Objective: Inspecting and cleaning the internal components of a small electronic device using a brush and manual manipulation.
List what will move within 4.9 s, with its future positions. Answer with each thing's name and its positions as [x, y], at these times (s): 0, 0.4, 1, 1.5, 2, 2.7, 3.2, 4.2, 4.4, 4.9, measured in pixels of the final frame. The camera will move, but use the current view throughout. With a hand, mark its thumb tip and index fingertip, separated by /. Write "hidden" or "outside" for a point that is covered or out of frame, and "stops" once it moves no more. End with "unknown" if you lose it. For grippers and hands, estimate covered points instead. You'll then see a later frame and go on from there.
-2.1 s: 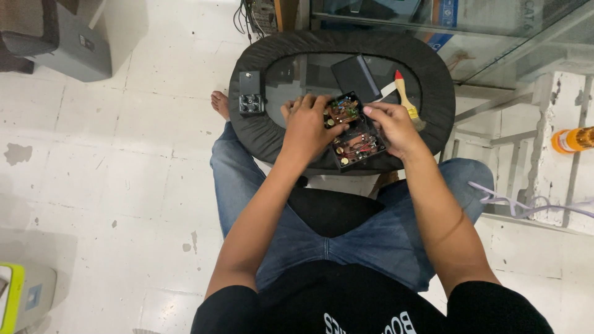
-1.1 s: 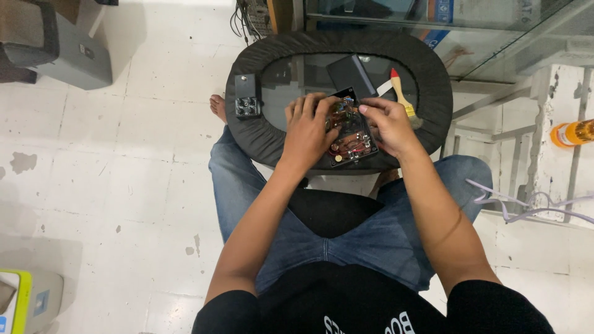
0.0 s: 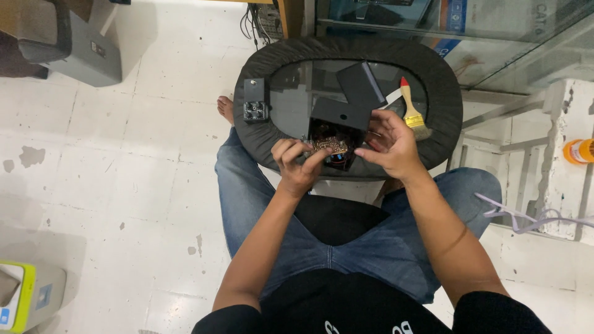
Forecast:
small brown circuit board: [329, 146] [334, 147] [330, 154] [335, 152] [333, 150] [338, 153] [338, 154] [346, 150] [346, 149] [334, 131]
left hand: [321, 147]/[330, 150] [322, 150]/[316, 148] [318, 157]/[298, 164] [323, 160]/[307, 164] [317, 156]/[306, 157] [318, 158]/[310, 157] [319, 159]/[310, 160] [325, 154]/[319, 151] [325, 153]/[317, 148] [319, 166]/[309, 145]
right hand: [356, 155]/[369, 115] [358, 152]/[371, 112] [355, 163]/[372, 119] [355, 160]/[374, 118] [356, 157]/[375, 116] [363, 156]/[379, 115] [362, 155]/[375, 115] [364, 140]/[372, 108] [366, 137]/[370, 108] [352, 134]/[359, 114]

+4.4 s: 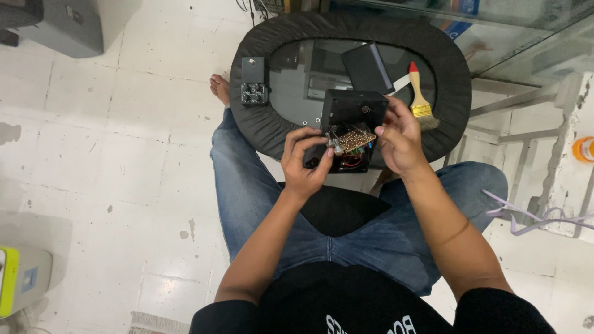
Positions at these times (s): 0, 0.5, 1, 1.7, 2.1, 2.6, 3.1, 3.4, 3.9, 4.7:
open black electronics enclosure: [352, 126] [337, 115] [311, 120] [313, 123] [310, 123] [317, 123] [311, 123] [315, 123] [309, 121] [317, 122]
small brown circuit board: [354, 141] [340, 120] [312, 127] [317, 131] [315, 130] [326, 130] [320, 126] [324, 129] [318, 122] hidden
wooden paintbrush with red tip: [419, 96] [419, 96] [419, 96] [417, 97] [424, 94] [362, 123] [388, 112] [345, 130] [354, 125] [319, 142]
left hand: [333, 145]/[324, 140] [322, 157]/[311, 133] [311, 132]/[298, 126] [313, 134]/[298, 128] [310, 133]/[295, 127] [322, 135]/[305, 126] [314, 130]/[301, 126] [319, 133]/[302, 126] [313, 130]/[294, 126] [317, 129]/[305, 128]
right hand: [375, 128]/[380, 96] [360, 124]/[367, 102] [367, 117]/[378, 95] [409, 108]/[433, 98] [410, 99]/[426, 93] [347, 117]/[350, 109] [371, 107]/[377, 104] [334, 123]/[335, 116] [342, 119]/[342, 112] [322, 143]/[317, 129]

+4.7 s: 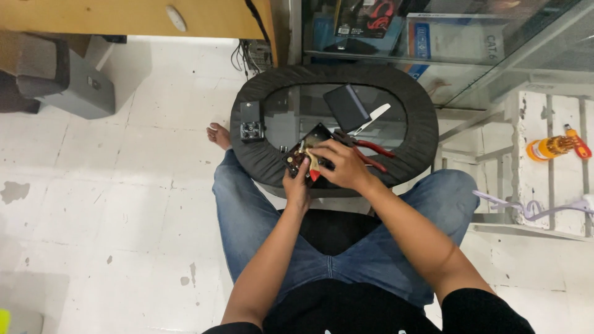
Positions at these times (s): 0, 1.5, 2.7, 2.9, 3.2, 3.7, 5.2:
open black electronics enclosure: [309, 148] [314, 144] [304, 142] [298, 139] [294, 133] [295, 136] [287, 137]
small brown circuit board: hidden [319, 147] [308, 144] [304, 140] [305, 138] [304, 141] [295, 143]
wooden paintbrush with red tip: [312, 161] [345, 136] [342, 117] [327, 132] [327, 123] [329, 123] [351, 118]
left hand: [310, 153]/[299, 156] [321, 146]/[290, 157] [314, 139]/[280, 155] [311, 135]/[275, 150] [309, 140]/[275, 143] [307, 145]/[279, 145] [297, 148]/[271, 146]
right hand: [315, 163]/[309, 151] [343, 142]/[340, 134] [344, 124]/[341, 115] [326, 136]/[322, 129] [327, 129]/[328, 124] [328, 129]/[325, 124] [346, 120]/[349, 116]

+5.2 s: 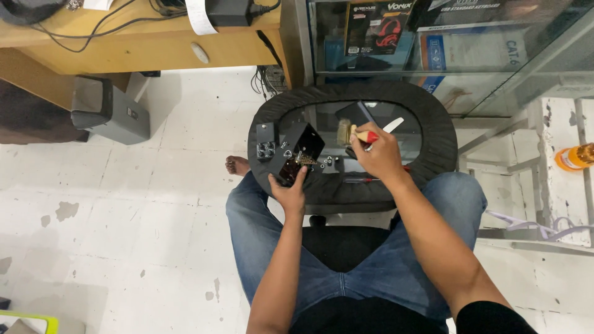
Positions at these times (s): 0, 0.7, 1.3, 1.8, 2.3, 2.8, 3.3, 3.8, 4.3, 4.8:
open black electronics enclosure: [298, 155] [304, 157] [311, 162] [319, 167] [317, 162] [317, 161] [315, 160] [320, 157] [321, 159] [331, 162]
small brown circuit board: [306, 160] [308, 159] [315, 161] [323, 166] [323, 165] [326, 166] [323, 166] [330, 166] [322, 162] [334, 168]
wooden paintbrush with red tip: [356, 135] [332, 145] [336, 146] [335, 154] [341, 151] [348, 148] [340, 157] [347, 158] [410, 144] [395, 136]
left hand: [308, 165]/[284, 164] [309, 156]/[282, 170] [318, 156]/[294, 169] [320, 167]/[308, 167] [322, 167]/[305, 166] [326, 170]/[306, 173] [322, 169]/[303, 174] [329, 169]/[306, 171] [319, 166]/[310, 164] [329, 169]/[311, 167]
right hand: [353, 136]/[356, 132] [336, 151]/[332, 149] [333, 148]/[331, 142] [334, 158]/[329, 153] [339, 158]/[337, 154] [346, 155]/[354, 154] [343, 162]/[340, 160] [345, 162]/[342, 158] [406, 139]/[406, 140] [332, 180]/[335, 160]

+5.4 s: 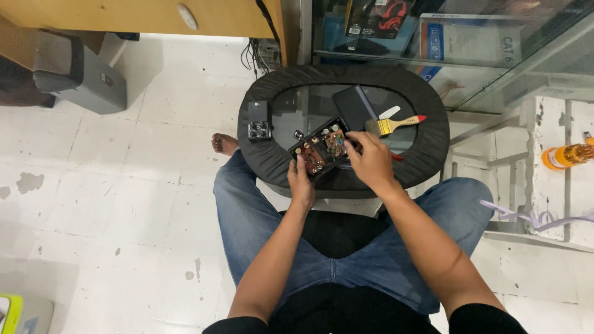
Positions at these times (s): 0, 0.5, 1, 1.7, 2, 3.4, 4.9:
open black electronics enclosure: [322, 148] [317, 146] [322, 149] [326, 155] [321, 151] [318, 150] [319, 163]
left hand: [301, 150]/[296, 155] [294, 151]/[284, 153] [282, 150]/[299, 140] [304, 155]/[309, 146] [295, 155]/[299, 144] [289, 157]/[293, 142] [300, 175]/[296, 162]
right hand: [347, 143]/[349, 136] [353, 137]/[353, 135] [352, 141]/[350, 129] [328, 148]/[326, 134] [337, 148]/[335, 128] [338, 141]/[340, 130] [344, 149]/[344, 143]

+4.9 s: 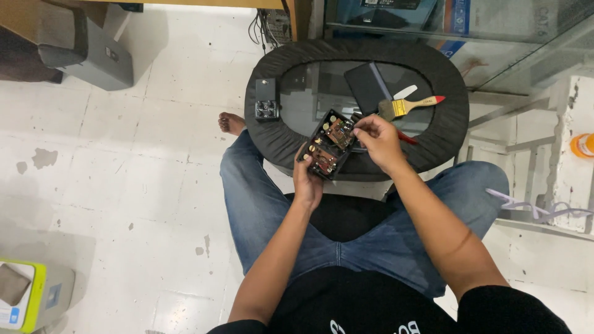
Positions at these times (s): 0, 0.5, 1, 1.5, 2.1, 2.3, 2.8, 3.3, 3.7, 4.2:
open black electronics enclosure: [329, 145] [341, 147] [343, 148] [350, 147] stops
small brown circuit board: [339, 134] [353, 141] [356, 142] [357, 139] [358, 134] stops
left hand: [309, 157]/[305, 143] [317, 143]/[313, 136] [325, 153]/[306, 143] [356, 142]/[365, 131] [358, 133]/[356, 118] [357, 135]/[355, 119] [354, 135]/[356, 126] [358, 141]/[355, 125] [359, 139]/[357, 125] [357, 135]/[351, 122]
right hand: [355, 131]/[355, 125] [359, 144]/[357, 135] [367, 140]/[371, 131] [363, 141]/[368, 132] [366, 138]/[371, 127] [369, 140]/[373, 130] [361, 155]/[360, 149] [364, 150]/[365, 143] [370, 142]/[371, 134] [362, 140]/[365, 131]

